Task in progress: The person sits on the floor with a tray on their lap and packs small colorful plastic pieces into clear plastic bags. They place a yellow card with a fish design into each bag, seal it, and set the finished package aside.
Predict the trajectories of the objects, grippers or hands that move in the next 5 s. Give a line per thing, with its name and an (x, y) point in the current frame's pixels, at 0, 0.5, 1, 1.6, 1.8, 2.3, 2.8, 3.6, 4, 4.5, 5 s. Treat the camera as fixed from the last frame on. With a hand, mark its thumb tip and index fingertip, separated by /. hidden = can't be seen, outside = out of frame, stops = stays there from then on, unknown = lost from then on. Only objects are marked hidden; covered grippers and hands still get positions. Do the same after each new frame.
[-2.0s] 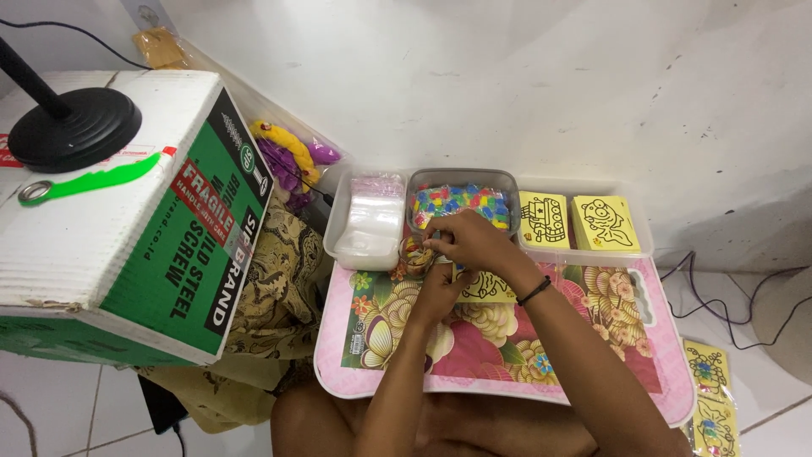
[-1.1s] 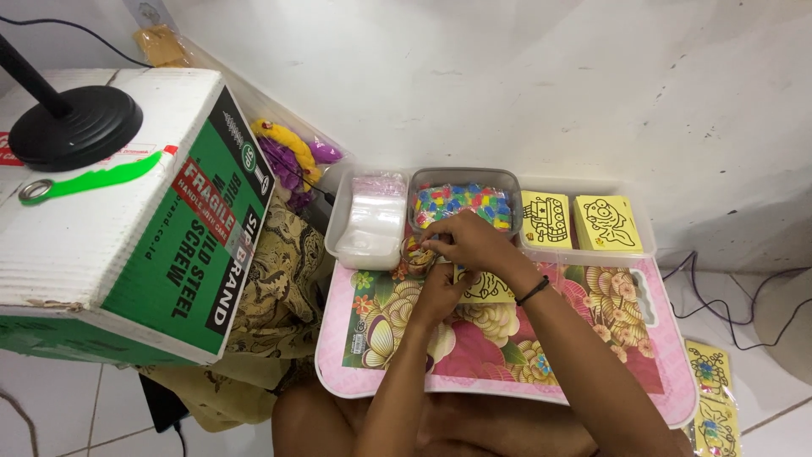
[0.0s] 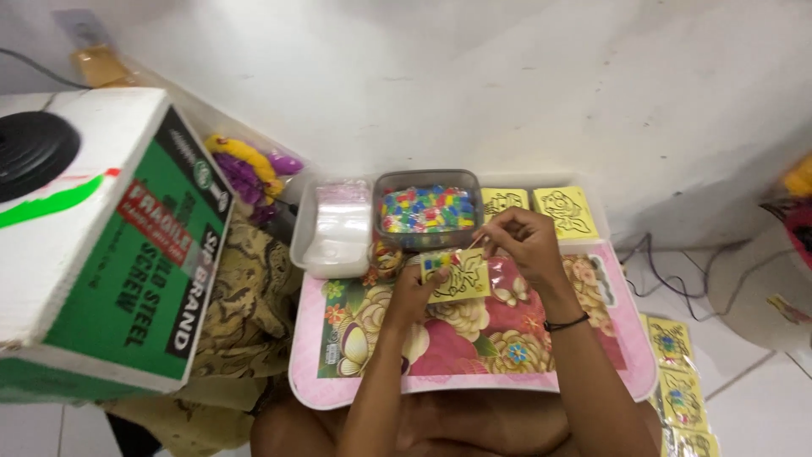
right hand: (485, 228)/(487, 229) (556, 260)/(555, 258) (532, 277)/(536, 272) (534, 273)/(537, 270) (534, 275)/(536, 272) (546, 262)/(548, 264) (537, 272)/(540, 273) (539, 261)/(543, 257) (548, 259)/(546, 256) stops

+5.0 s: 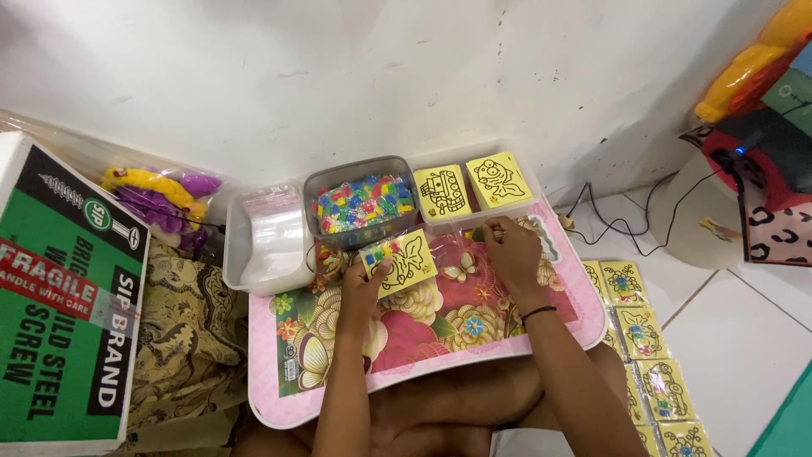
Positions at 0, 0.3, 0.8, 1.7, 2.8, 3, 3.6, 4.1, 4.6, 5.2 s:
right hand: (487, 228)/(488, 225) (485, 228)/(487, 226) (485, 232)/(486, 230) (476, 256)/(465, 246) (482, 235)/(489, 245) (484, 241)/(488, 248) (479, 237)/(487, 222) (480, 225)/(487, 218) (429, 241)/(434, 236) (424, 258)/(426, 249)

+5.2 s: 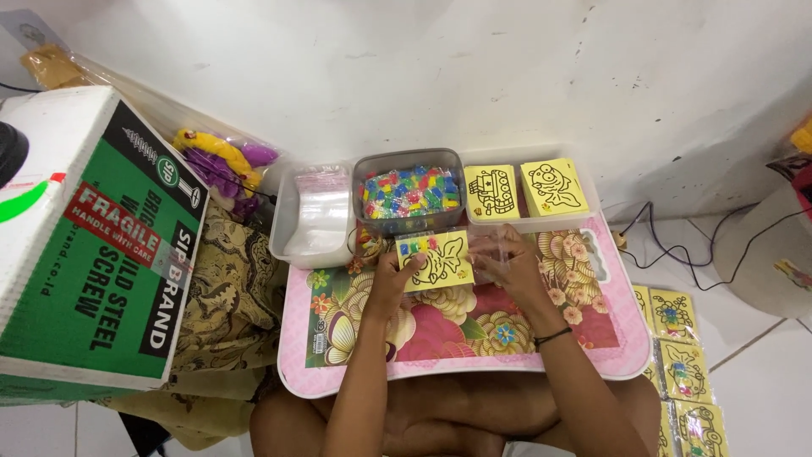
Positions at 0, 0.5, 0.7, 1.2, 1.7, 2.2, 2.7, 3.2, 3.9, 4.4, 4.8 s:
clear plastic bag: (490, 248) (489, 260) (489, 260) (490, 253) (485, 255) (483, 257) (477, 256) (471, 258) (467, 260) stops
left hand: (426, 252)/(427, 270) (431, 255)/(429, 279) (436, 266)/(429, 279) (434, 266)/(436, 266) stops
right hand: (468, 256)/(471, 248) (458, 269)/(461, 259) (456, 268)/(461, 259) (465, 258)/(466, 255) (479, 249)/(465, 272) (491, 243)/(455, 248) (510, 244)/(455, 260) (498, 254)/(449, 254) (476, 288)/(468, 258) (496, 257)/(467, 255) (469, 283)/(462, 254)

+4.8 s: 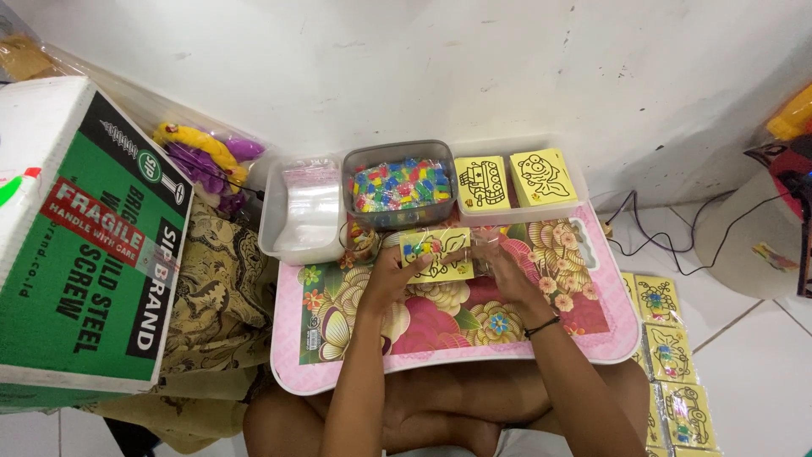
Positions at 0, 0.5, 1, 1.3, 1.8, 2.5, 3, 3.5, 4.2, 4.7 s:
yellow fish card with colorful pieces: (436, 255) (436, 256) (436, 255) (434, 253) (432, 248) (441, 245) (455, 257) (452, 256) (454, 263) (451, 267)
left hand: (421, 264)/(425, 257) (424, 261)/(429, 255) (425, 260)/(430, 254) (425, 258)/(428, 253) (423, 257)/(424, 246) (430, 259)/(430, 258) (428, 255)/(432, 252) (437, 265)/(431, 256) (427, 250)/(424, 241) (424, 251)/(424, 230)
right hand: (462, 277)/(454, 248) (457, 286)/(452, 248) (461, 298)/(450, 263) (502, 242)/(472, 253) (513, 226)/(502, 243) (465, 256)/(471, 260) (480, 241)/(483, 246) (470, 255)/(466, 251) (473, 248)/(475, 240) (468, 252)/(476, 207)

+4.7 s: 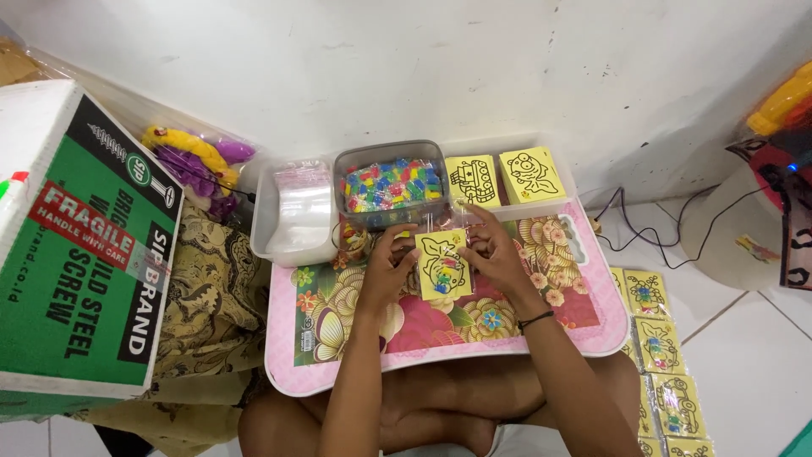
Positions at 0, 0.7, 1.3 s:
right hand: (460, 249)/(468, 204) (458, 249)/(460, 230) (461, 241)/(459, 237)

